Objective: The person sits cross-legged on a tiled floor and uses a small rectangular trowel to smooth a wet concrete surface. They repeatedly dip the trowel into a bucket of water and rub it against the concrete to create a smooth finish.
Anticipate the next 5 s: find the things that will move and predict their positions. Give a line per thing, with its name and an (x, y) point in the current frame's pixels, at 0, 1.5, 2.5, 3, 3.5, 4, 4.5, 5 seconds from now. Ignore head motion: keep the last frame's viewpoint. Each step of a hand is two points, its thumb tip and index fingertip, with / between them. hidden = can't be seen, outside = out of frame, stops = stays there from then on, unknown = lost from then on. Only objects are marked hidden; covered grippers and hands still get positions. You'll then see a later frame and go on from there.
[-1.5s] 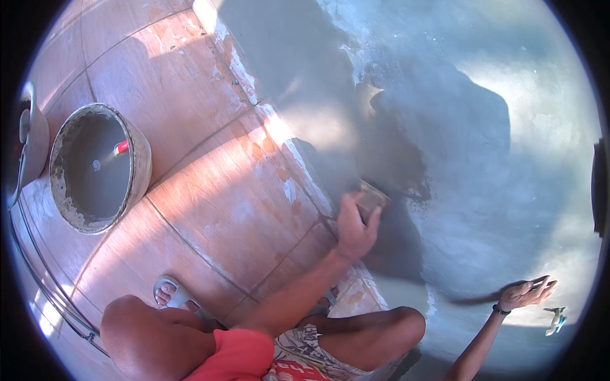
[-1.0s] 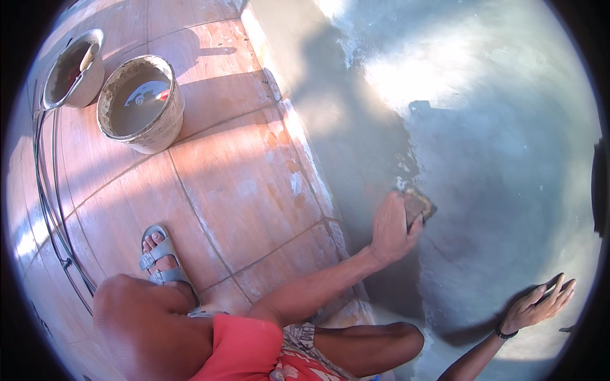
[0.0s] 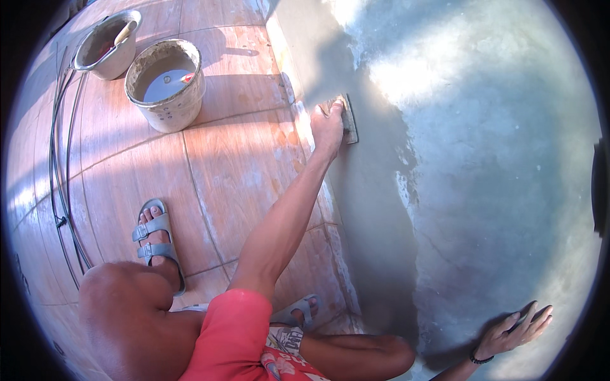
small rectangular trowel: (345, 119) (376, 129) (394, 123) (374, 123) (381, 149) (357, 122) (391, 150) (341, 103)
left hand: (338, 103)/(333, 108) (372, 115)/(368, 107) (393, 114)/(390, 104) (373, 113)/(369, 103) (378, 136)/(374, 128) (347, 110)/(344, 102) (392, 146)/(390, 133) (332, 89)/(328, 82)

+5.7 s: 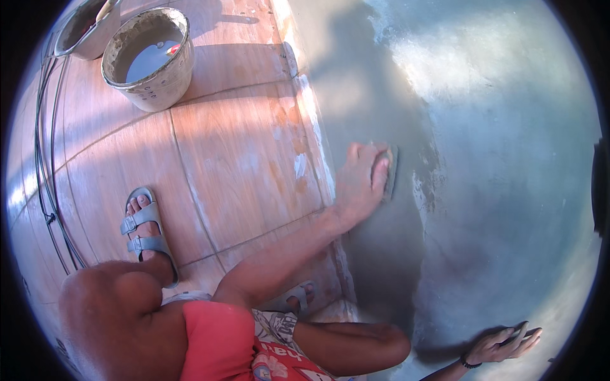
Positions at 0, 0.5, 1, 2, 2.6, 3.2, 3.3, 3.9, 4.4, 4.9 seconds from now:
small rectangular trowel: (388, 172) (420, 261) (419, 263) (394, 221) (434, 255) (392, 184) (366, 131) (367, 137) (330, 112) (368, 224)
left hand: (384, 162)/(381, 148) (418, 265)/(428, 254) (416, 264)/(426, 253) (400, 223)/(404, 210) (437, 264)/(445, 256) (399, 186)/(401, 172) (368, 125)/(366, 112) (366, 125)/(362, 113) (324, 97)/(317, 88) (365, 215)/(364, 203)

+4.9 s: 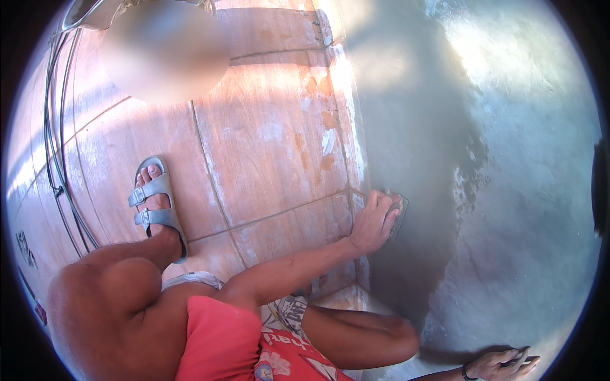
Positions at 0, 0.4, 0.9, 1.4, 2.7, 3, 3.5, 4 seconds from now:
small rectangular trowel: (395, 213) (373, 123) (363, 94) (384, 237) (407, 271) (445, 186) (427, 186) (419, 226)
left hand: (393, 203)/(393, 189) (373, 112)/(370, 101) (360, 80)/(358, 71) (385, 244)/(385, 233) (406, 278)/(411, 267) (445, 185)/(444, 167) (429, 178)/(425, 160) (419, 233)/(420, 214)

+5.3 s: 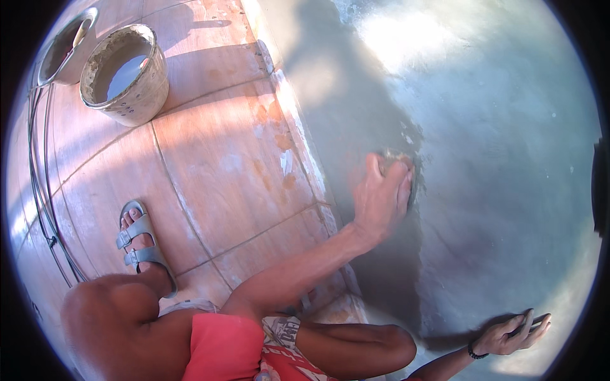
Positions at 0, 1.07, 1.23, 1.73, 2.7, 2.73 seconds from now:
small rectangular trowel: (400, 177) (329, 101) (374, 132) (407, 141) (372, 92) (373, 80)
left hand: (402, 169)/(399, 158) (325, 90)/(322, 84) (372, 127)/(369, 115) (400, 133)/(398, 119) (371, 82)/(368, 73) (376, 84)/(373, 75)

